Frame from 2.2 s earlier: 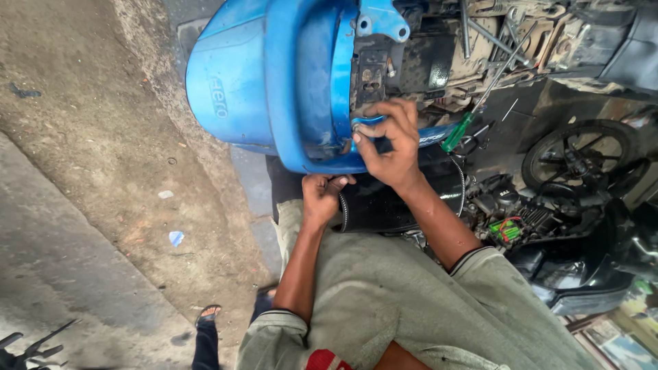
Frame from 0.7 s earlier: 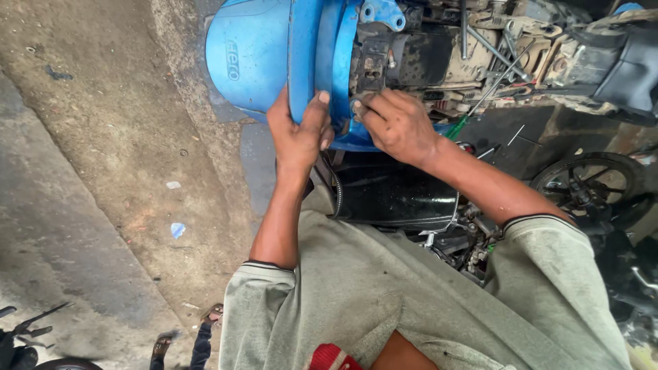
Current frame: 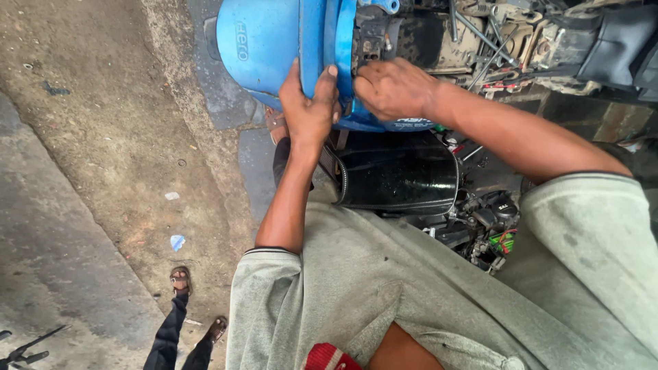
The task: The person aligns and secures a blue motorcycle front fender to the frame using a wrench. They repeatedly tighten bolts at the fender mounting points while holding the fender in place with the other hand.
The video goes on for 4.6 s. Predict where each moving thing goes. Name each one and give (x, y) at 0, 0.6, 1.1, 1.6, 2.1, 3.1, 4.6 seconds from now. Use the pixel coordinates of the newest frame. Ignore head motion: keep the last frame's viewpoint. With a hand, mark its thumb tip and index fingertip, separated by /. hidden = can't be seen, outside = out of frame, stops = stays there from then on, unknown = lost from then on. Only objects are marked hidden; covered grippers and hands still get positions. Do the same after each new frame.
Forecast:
blue motorcycle grab rail: (313, 31) (312, 11) (317, 2) outside outside (311, 19) (304, 9)
left hand: (334, 68)/(328, 67) (334, 52)/(322, 44) (335, 38)/(323, 23) (334, 41)/(323, 28) (338, 42)/(327, 28) (333, 56)/(328, 59) (326, 52)/(318, 54)
right hand: (365, 95)/(373, 86) (367, 86)/(369, 72) (365, 74)/(374, 63) (372, 75)/(379, 64) (365, 74)/(380, 61) (350, 88)/(365, 80) (359, 83)/(364, 72)

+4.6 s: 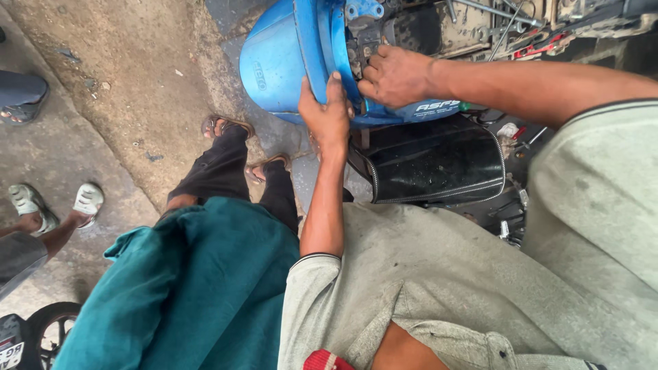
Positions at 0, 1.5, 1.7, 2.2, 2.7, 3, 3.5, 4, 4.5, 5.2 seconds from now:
blue motorcycle grab rail: (309, 43) (310, 40) (308, 38) (306, 43) (304, 42) (302, 45) (294, 46) (278, 46) (278, 44) (285, 53)
small steel bolt: hidden hidden hidden hidden (362, 89) (363, 88) (411, 78) hidden hidden hidden
left hand: (336, 73)/(331, 77) (337, 76)/(332, 82) (336, 76)/(331, 81) (335, 80)/(330, 86) (334, 79)/(329, 86) (333, 82)/(327, 89) (327, 82)/(320, 87) (316, 89)/(310, 100) stops
right hand: (377, 92)/(380, 81) (368, 96)/(381, 85) (371, 95)/(376, 86) (376, 103)/(381, 88) (365, 97)/(372, 87) (365, 96)/(375, 91) (418, 72)/(417, 68) (378, 138)/(388, 110) (387, 120)/(389, 97) (360, 157)/(381, 117)

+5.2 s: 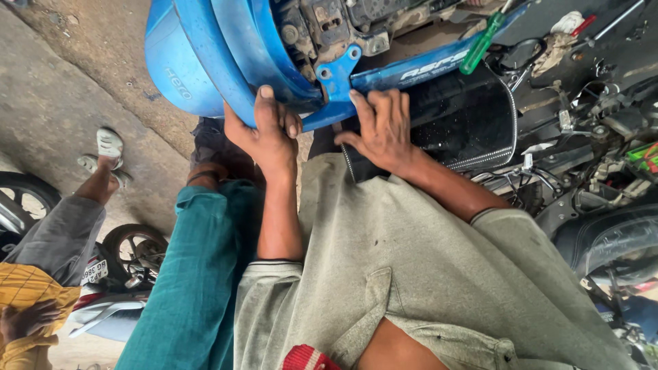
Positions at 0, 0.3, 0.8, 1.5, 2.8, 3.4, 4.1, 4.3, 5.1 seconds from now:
blue motorcycle grab rail: (208, 46) (208, 44) (210, 42) (204, 48) (225, 38) (237, 32) (228, 20) stops
left hand: (265, 89)/(261, 98) (266, 89)/(261, 96) (268, 89)/(265, 97) (263, 94)/(256, 101) (271, 75)/(267, 74) (276, 60)/(272, 59) (270, 51)/(266, 48) (274, 54)/(270, 51) (270, 54)/(267, 54)
right hand: (335, 138)/(356, 92) (335, 138)/(352, 90) (338, 137)/(354, 92) (355, 137)/(364, 94) (332, 78)/(334, 73) (342, 59)/(345, 48) (345, 50)/(345, 33) (339, 57)/(353, 42) (331, 52)/(344, 40)

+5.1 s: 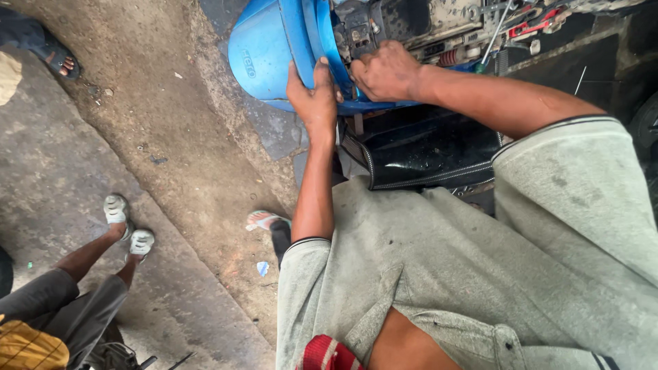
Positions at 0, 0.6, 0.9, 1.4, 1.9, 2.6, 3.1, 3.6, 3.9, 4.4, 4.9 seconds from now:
blue motorcycle grab rail: (296, 29) (284, 29) (279, 31) (271, 36) (279, 32) (304, 38) (304, 36) (305, 36) (306, 37) (295, 34) (257, 19)
small steel bolt: hidden hidden (393, 50) (388, 57) (382, 62) (375, 69) (375, 68) (376, 67) (376, 66) (380, 60) (380, 60)
left hand: (321, 54)/(316, 58) (314, 57)/(308, 60) (310, 64)/(303, 69) (304, 76)/(298, 83) (312, 68)/(305, 70) (328, 53)/(322, 53) (326, 50)/(322, 52) (326, 52)/(322, 54) (328, 52)/(324, 56) (323, 53)/(317, 54) (285, 67)/(274, 69)
right hand: (355, 79)/(365, 72) (370, 33)/(374, 26) (389, 61)/(380, 51) (377, 77)/(379, 69) (379, 75)/(383, 68) (385, 63)/(386, 53) (390, 61)/(395, 51) (387, 66)/(395, 51) (382, 64)/(398, 57) (421, 52)/(436, 51) unknown

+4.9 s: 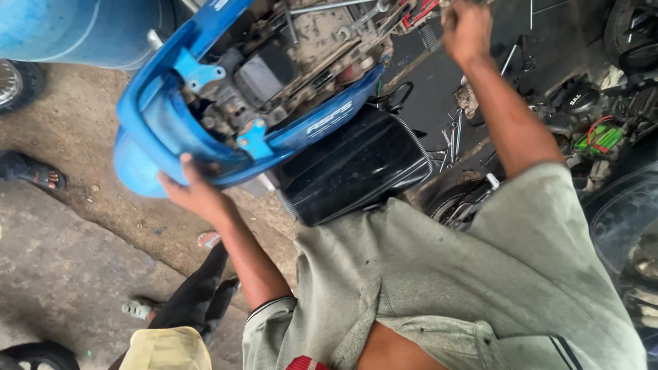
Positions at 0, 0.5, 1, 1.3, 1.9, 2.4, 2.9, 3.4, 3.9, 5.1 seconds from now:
blue motorcycle grab rail: (139, 128) (139, 140) (152, 136) (166, 138) (176, 124) (174, 123) stops
small steel bolt: hidden hidden (232, 63) (209, 66) (218, 66) (220, 67) (222, 69) hidden hidden hidden
left hand: (183, 156)/(177, 158) (176, 162)/(177, 157) (180, 154)/(186, 151) (193, 157)/(199, 156) (201, 141)/(205, 144) (196, 135)/(201, 138) stops

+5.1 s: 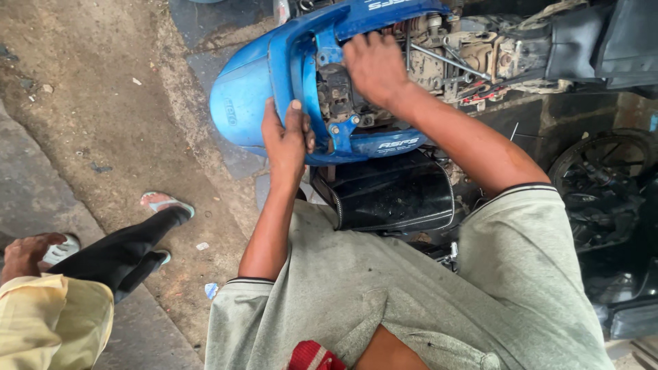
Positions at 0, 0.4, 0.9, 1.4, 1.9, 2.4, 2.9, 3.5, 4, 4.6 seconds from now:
blue motorcycle grab rail: (280, 78) (279, 78) (267, 76) (248, 80) (260, 80) (276, 76) (288, 74) stops
small steel bolt: hidden hidden hidden hidden hidden (348, 44) (325, 52) hidden hidden (328, 53)
left hand: (297, 100)/(296, 105) (296, 101)/(295, 104) (285, 106)/(281, 108) (263, 117)/(263, 118) (278, 109)/(274, 111) (293, 97)/(289, 103) (304, 97)/(300, 97) stops
right hand: (356, 59)/(359, 56) (352, 61)/(353, 56) (375, 56)/(378, 61) (516, 56)/(515, 40) (510, 45)/(520, 30) (356, 50)/(356, 39) (337, 58)/(330, 51) (340, 61)/(333, 50) (335, 63)/(335, 51) (328, 59)/(337, 50)

